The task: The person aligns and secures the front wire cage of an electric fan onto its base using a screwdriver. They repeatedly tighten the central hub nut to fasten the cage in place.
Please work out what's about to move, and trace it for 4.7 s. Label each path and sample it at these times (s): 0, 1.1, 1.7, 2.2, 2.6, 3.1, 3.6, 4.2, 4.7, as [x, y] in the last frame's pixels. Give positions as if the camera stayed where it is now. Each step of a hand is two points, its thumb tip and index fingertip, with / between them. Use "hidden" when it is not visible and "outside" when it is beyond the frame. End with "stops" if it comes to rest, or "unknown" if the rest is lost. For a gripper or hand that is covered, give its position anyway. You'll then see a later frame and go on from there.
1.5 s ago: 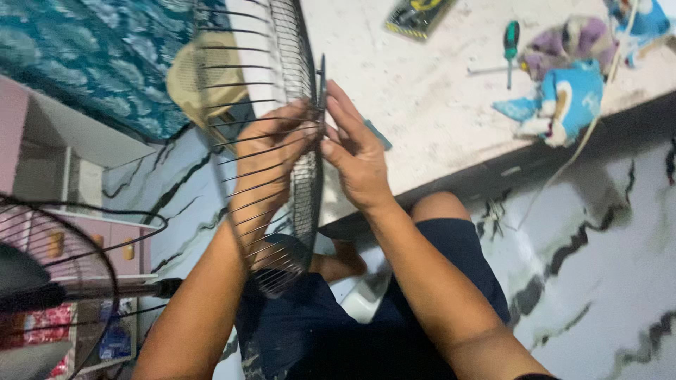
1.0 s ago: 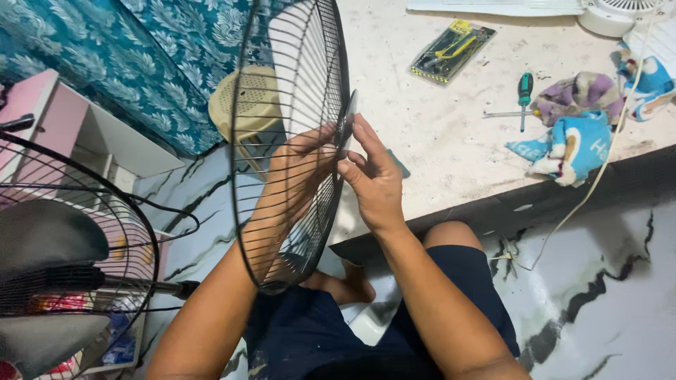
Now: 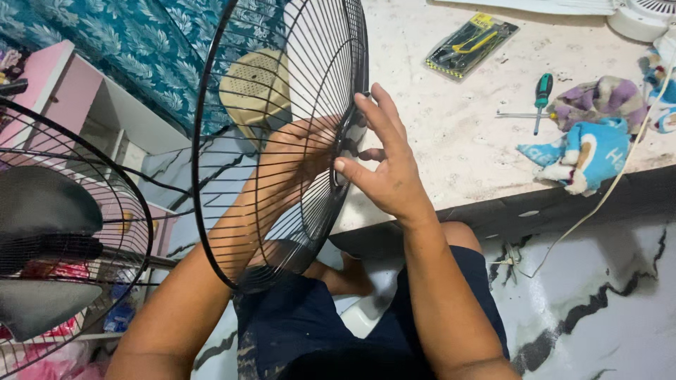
black wire fan cage with round center cap: [312, 132] [325, 141] [328, 162] [333, 166] [340, 166] [352, 162] [358, 157] stops
left hand: [325, 134]/[340, 123] [338, 138]/[345, 141] [342, 167]/[348, 161] [347, 166]/[356, 159] [337, 165]/[345, 157] [348, 156]/[353, 152] [363, 142]/[363, 143] [371, 147]/[369, 144] [371, 153]/[369, 153]
right hand: [337, 168]/[359, 96] [346, 177]/[383, 126] [358, 184]/[391, 129] [360, 189]/[389, 130] [354, 186]/[371, 126] [359, 169]/[372, 150] [376, 152]/[375, 139] [381, 153]/[374, 148] [436, 145]/[384, 158]

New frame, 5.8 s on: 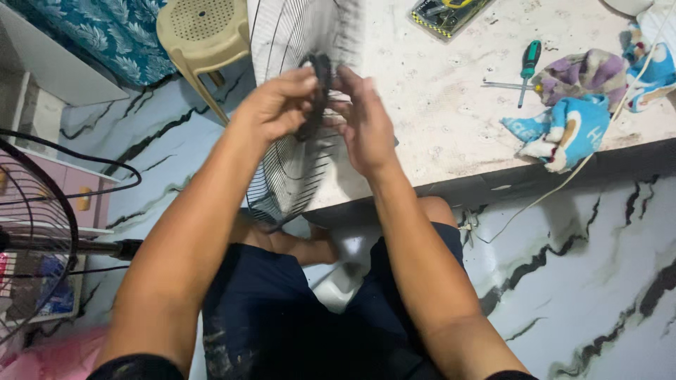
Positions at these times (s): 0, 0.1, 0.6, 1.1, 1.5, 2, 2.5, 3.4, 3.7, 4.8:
black wire fan cage with round center cap: [309, 100] [298, 100] [290, 108] [343, 107] [339, 121] [339, 126] [333, 127] [337, 127] stops
left hand: [312, 81]/[316, 72] [298, 85]/[306, 72] [293, 83]/[287, 78] [347, 92]/[350, 82] [354, 114]/[346, 117] [356, 121]/[349, 126] [357, 127]/[351, 125] [341, 127]/[344, 126] [340, 123]/[340, 124] [333, 117]/[329, 104]
right hand: [371, 80]/[336, 68] [329, 99]/[322, 65] [322, 119]/[317, 74] [378, 111]/[374, 93] [372, 131]/[370, 125] [431, 117]/[417, 114] [412, 104]/[418, 97] [358, 127]/[361, 121] [360, 124]/[361, 120] [360, 128]/[371, 120]

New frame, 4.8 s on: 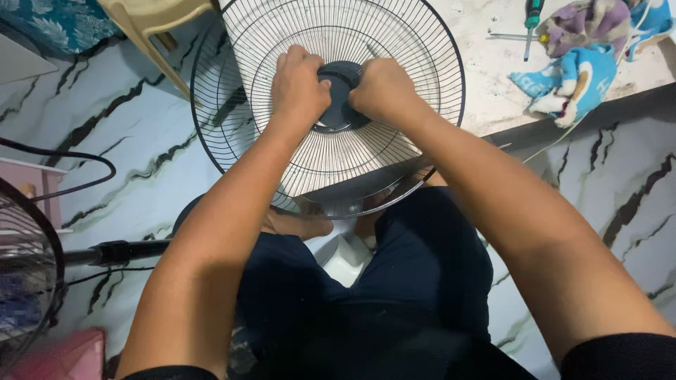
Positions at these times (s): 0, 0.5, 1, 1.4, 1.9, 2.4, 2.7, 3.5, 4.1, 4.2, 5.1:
left hand: [327, 84]/[322, 68] [327, 78]/[315, 73] [327, 78]/[316, 73] [322, 78]/[318, 74] [322, 79]/[318, 74] [317, 76]/[317, 74] [323, 83]/[318, 75] [314, 97]/[320, 85] [313, 88]/[322, 82] [310, 87]/[320, 81] [307, 85]/[316, 79]
right hand: [358, 96]/[369, 87] [360, 93]/[370, 88] [359, 92]/[367, 84] [354, 95]/[359, 80] [357, 93]/[360, 81] [359, 93]/[359, 88] [368, 87]/[367, 85] [383, 72]/[388, 70] [402, 83]/[403, 80] [403, 80]/[404, 75] [423, 69]/[429, 67]

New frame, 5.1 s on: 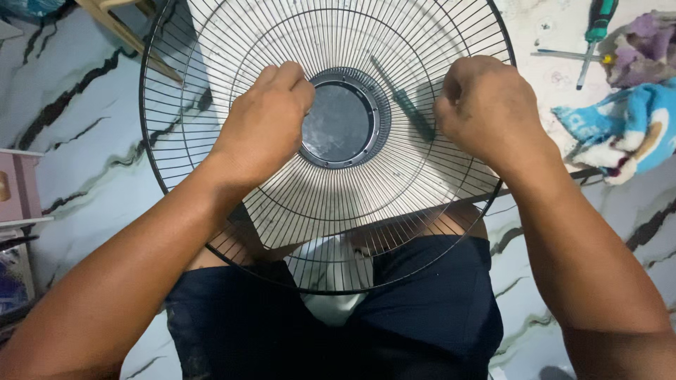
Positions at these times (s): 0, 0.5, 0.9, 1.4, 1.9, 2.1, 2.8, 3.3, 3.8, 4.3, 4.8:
black wire fan cage with round center cap: [336, 116] [333, 111] [332, 115] [330, 111] [327, 112] [326, 113] [327, 115] [327, 118] [326, 116] [323, 101] [326, 93]
left hand: [290, 114]/[302, 105] [294, 108]/[300, 97] [286, 108]/[296, 102] [289, 97]/[296, 89] [279, 111]/[290, 102] [278, 111]/[292, 92] [283, 120]/[289, 92] [276, 108]/[289, 101] [291, 111]/[289, 110] [275, 93]/[281, 90] [280, 80]/[285, 80]
right hand: [446, 97]/[455, 95] [451, 78]/[463, 77] [437, 75]/[442, 63] [442, 81]/[444, 83] [441, 83]/[443, 87] [442, 83]/[442, 86] [441, 74]/[447, 68] [444, 78]/[449, 71] [440, 80]/[446, 73] [448, 51]/[456, 43] [453, 42]/[461, 35]

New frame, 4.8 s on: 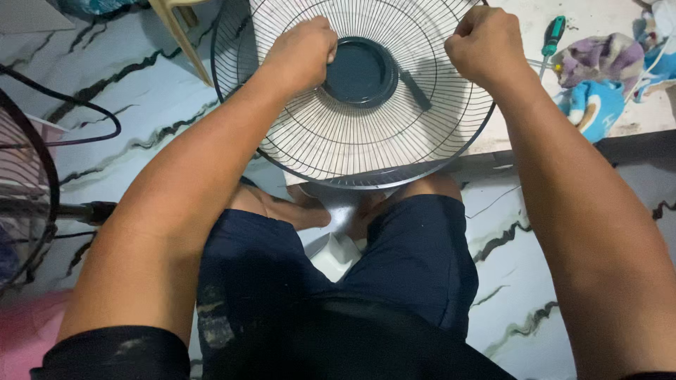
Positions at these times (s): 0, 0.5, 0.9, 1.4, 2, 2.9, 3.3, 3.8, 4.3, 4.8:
black wire fan cage with round center cap: [356, 72] [354, 88] [355, 85] [356, 87] [357, 83] [360, 91] stops
left hand: [321, 58]/[326, 57] [316, 65]/[322, 63] [306, 64]/[307, 59] [310, 74]/[309, 69] [303, 61]/[302, 44] [309, 74]/[311, 60] [315, 75]/[313, 60] [326, 81]/[325, 80] [322, 78]/[323, 78] [321, 94]/[323, 76]
right hand: [457, 40]/[463, 37] [449, 60]/[453, 56] [417, 69]/[423, 63] [350, 122]/[354, 119] [353, 119]/[359, 112] [359, 125]/[363, 119] [360, 126]/[364, 120] [370, 112]/[374, 113] [399, 89]/[400, 87] [371, 128]/[376, 110]

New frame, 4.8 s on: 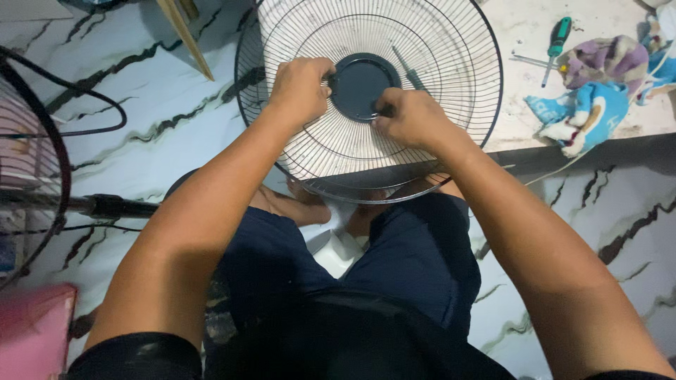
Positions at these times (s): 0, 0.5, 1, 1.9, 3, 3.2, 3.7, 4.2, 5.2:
left hand: [328, 90]/[330, 72] [329, 90]/[335, 78] [329, 89]/[335, 78] [325, 91]/[335, 82] [335, 102]/[332, 85] [336, 102]/[330, 84] [338, 101]/[332, 91] [355, 88]/[353, 74] [448, 78]/[438, 77]
right hand: [376, 123]/[381, 106] [375, 126]/[379, 112] [380, 120]/[386, 107] [385, 123]/[380, 110] [379, 126]/[378, 114] [385, 119]/[380, 108] [407, 81]/[402, 67] [416, 80]/[413, 68] [452, 65]/[444, 64]

